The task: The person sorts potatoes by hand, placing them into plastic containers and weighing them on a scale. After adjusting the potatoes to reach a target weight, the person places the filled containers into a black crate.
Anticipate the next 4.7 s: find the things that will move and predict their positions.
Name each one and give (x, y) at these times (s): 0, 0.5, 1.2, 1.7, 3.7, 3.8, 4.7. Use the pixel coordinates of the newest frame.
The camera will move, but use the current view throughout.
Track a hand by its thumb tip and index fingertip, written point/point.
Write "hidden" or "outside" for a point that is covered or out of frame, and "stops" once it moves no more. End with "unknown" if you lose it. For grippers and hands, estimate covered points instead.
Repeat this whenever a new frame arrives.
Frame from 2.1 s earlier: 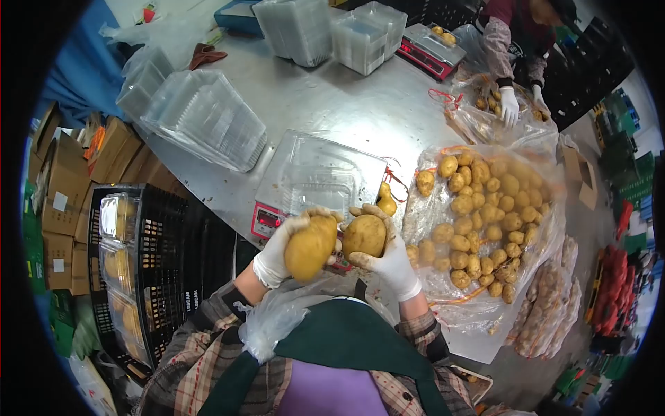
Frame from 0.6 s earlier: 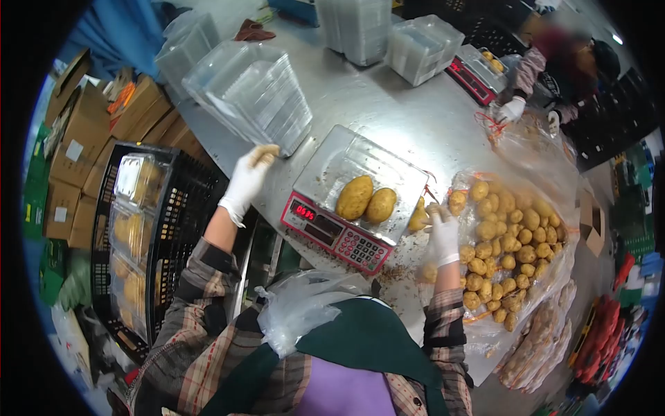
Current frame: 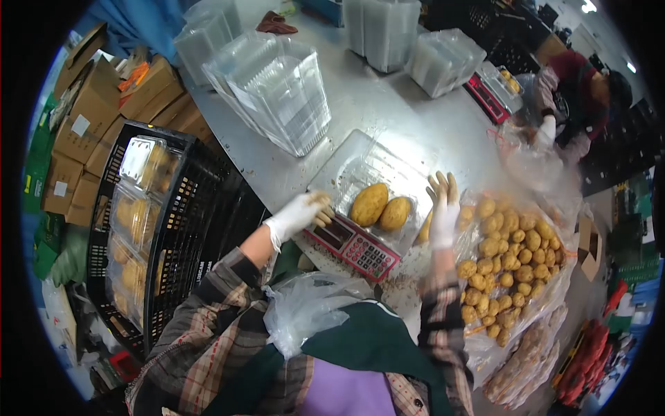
large oval potato: (369, 204) (369, 204) (125, 287) (115, 309) hidden hidden outside
medium oval potato: (395, 213) (321, 242) (147, 299) (132, 322) hidden hidden outside
clear plastic clamshell container: (378, 198) (376, 202) (128, 294) (124, 319) hidden hidden outside
black plastic crate of packed potatoes: (152, 231) (152, 231) (152, 231) (152, 231) hidden hidden outside
left hand: (324, 200)/(331, 199) (336, 210)/(336, 208) (98, 310)/(97, 291) (120, 326)/(108, 320) unknown
right hand: (440, 185)/(450, 174) (402, 239)/(404, 238) (261, 302)/(253, 283) (184, 234)/(185, 226) unknown

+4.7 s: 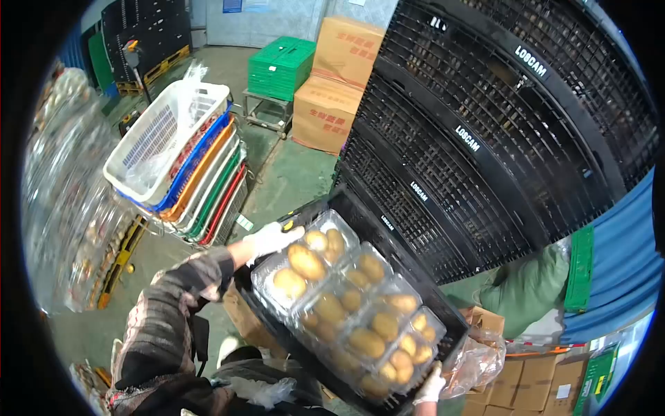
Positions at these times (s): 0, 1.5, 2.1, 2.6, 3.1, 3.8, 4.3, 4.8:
large oval potato: (306, 261) (302, 219) (304, 211) hidden hidden hidden hidden hidden
medium oval potato: (289, 283) (283, 226) (285, 219) hidden hidden hidden hidden hidden
clear plastic clamshell container: (293, 275) (293, 221) (294, 216) hidden hidden hidden hidden hidden
black plastic crate of packed potatoes: (351, 307) (326, 265) (343, 276) stops
left hand: (304, 231)/(290, 242) (297, 189)/(289, 191) (288, 198)/(286, 186) (326, 326)/(333, 308) (361, 349)/(357, 336) outside outside outside
right hand: (438, 364)/(430, 371) (409, 329)/(415, 335) (339, 374)/(343, 379) outside outside outside unknown

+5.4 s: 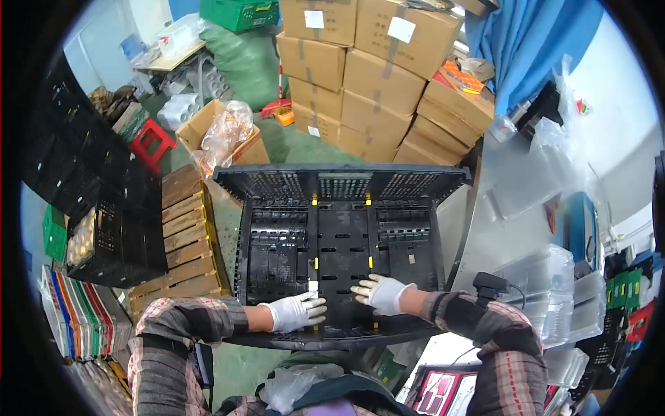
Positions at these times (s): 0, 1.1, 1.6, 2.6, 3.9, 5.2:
black folding plastic crate: (341, 255) (365, 289) (424, 312) stops
clear plastic clamshell container: hidden hidden (551, 315) (562, 380) outside outside
left hand: (306, 324)/(323, 317) (288, 241)/(296, 235) (553, 334)/(560, 326) (526, 405)/(529, 403) outside outside
right hand: (374, 311)/(359, 297) (486, 341)/(492, 333) outside outside outside outside

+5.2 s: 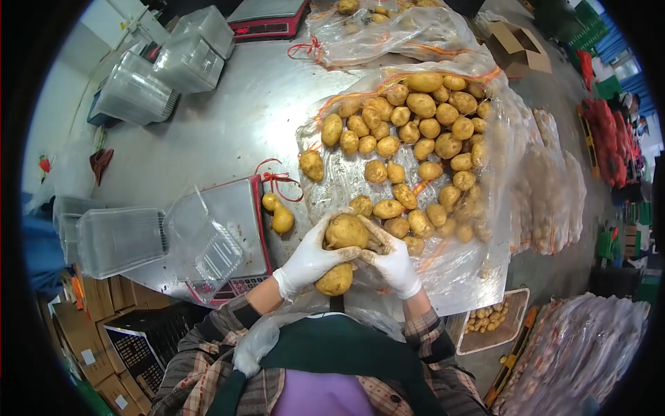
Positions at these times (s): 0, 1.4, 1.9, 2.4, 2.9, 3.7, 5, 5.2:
round yellow potato: (335, 279) hidden (299, 301) (279, 317) (205, 245) (190, 256) stops
round brownish potato: (346, 233) (331, 275) (306, 268) (292, 283) hidden hidden hidden hidden
plump yellow potato: hidden hidden hidden hidden (430, 171) (422, 189) (210, 259) (224, 253)
small yellow potato: hidden hidden hidden hidden hidden (350, 134) (202, 275) (204, 275)
small round potato: hidden hidden hidden hidden hidden hidden (196, 236) (209, 232)
left hand: (359, 251)/(353, 214) (327, 294)/(337, 266) (292, 257)/(323, 266) (267, 271)/(297, 279) (207, 255)/(195, 233) (351, 154)/(357, 141) (211, 293)/(204, 275) (181, 301)/(169, 287)
right hand: (359, 255)/(362, 216) (351, 285)/(347, 265) (314, 288)/(321, 254) (314, 278)/(311, 262) (424, 186)/(428, 175) (421, 194)/(429, 169) (195, 255)/(178, 236) (205, 227)/(198, 212)

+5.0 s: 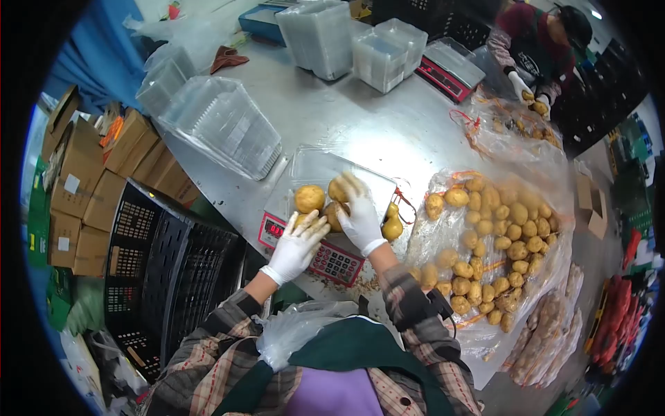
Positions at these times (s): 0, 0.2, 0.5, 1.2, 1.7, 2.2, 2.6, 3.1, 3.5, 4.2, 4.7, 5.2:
clear plastic clamshell container: (327, 198) (327, 198) (327, 198) (327, 209) (213, 199) (164, 225) (152, 222) hidden hidden hidden hidden hidden
round yellow potato: (309, 199) (309, 199) (309, 199) (309, 199) (196, 179) (157, 215) hidden hidden hidden hidden hidden hidden
plump yellow potato: (335, 215) (341, 220) (341, 220) (341, 220) (225, 220) (169, 234) hidden hidden hidden hidden hidden hidden
small yellow potato: (306, 222) (306, 223) (306, 223) (306, 223) (189, 212) (153, 230) hidden hidden hidden hidden hidden hidden
small round potato: (340, 189) (341, 195) (341, 195) (341, 195) (237, 185) (174, 217) hidden hidden hidden hidden hidden hidden
clear plastic clamshell container: hidden hidden hidden hidden hidden hidden hidden (205, 108) (203, 103) (222, 53) (343, 200) (330, 189)
knobbly pear-shaped potato: (392, 227) (392, 227) (392, 227) (392, 227) (392, 227) (392, 227) (392, 227) (392, 227) (392, 227) (393, 234) (494, 414) hidden
left hand: (315, 242)/(325, 224) (284, 228)/(287, 207) (218, 214)/(221, 204) (290, 230)/(289, 229) (160, 215)/(166, 207) (141, 232)/(144, 226) (138, 152)/(129, 140) (216, 106)/(216, 106) (212, 101)/(210, 102) (230, 111)/(233, 107) (360, 218)/(369, 208) (453, 259)/(457, 246)
right hand: (343, 203)/(347, 178) (359, 190)/(360, 175) (382, 172)/(384, 166) (362, 231)/(361, 228) (295, 246)/(294, 229) (323, 245)/(322, 238) (334, 263)/(328, 252) (364, 293)/(364, 284) (392, 289)/(389, 283) (398, 226)/(400, 228) (488, 400)/(486, 393) (482, 292)/(487, 286)

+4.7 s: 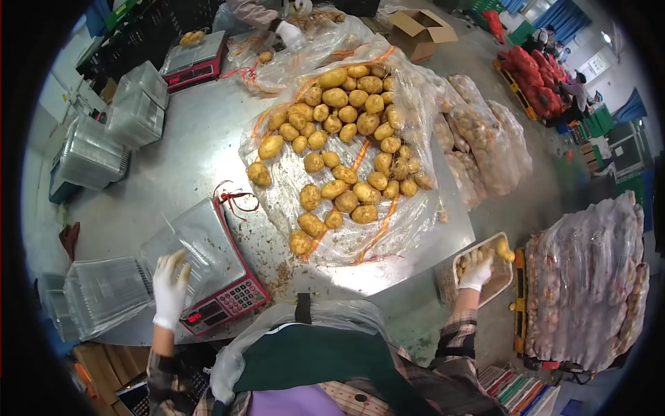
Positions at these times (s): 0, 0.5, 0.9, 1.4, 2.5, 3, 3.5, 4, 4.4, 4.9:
clear plastic clamshell container: (192, 255) (176, 264) stops
mottled yellow potato: (310, 197) (310, 195) (304, 191) (298, 217) (286, 228) (262, 166) (278, 143) (278, 228) (225, 273) (166, 302)
smooth oval potato: (334, 189) (334, 189) (325, 185) (332, 215) (330, 229) (338, 173) (342, 181) (349, 191) (279, 238) (187, 274)
long yellow potato: (270, 147) (270, 147) (270, 147) (270, 147) (270, 147) (272, 145) (280, 168) (291, 200) (232, 237) (154, 275)
rough yellow potato: hidden hidden hidden hidden hidden hidden (318, 139) (333, 161) (252, 214) (168, 251)
left hand: (190, 268)/(187, 254) (310, 195)/(304, 182) (304, 185)/(303, 174) (304, 200)/(305, 192) (292, 211)/(293, 207) (266, 145)/(263, 138) (284, 149)/(281, 130) (271, 181)/(289, 183) (202, 236)/(225, 223) (137, 284)/(146, 269)
right hand: (484, 248)/(477, 243) (364, 189)/(363, 180) (325, 195)/(327, 176) (338, 200)/(325, 202) (325, 222)/(317, 210) (333, 157)/(334, 150) (316, 141)/(318, 133) (354, 150)/(318, 160) (262, 211)/(246, 217) (164, 261)/(164, 241)

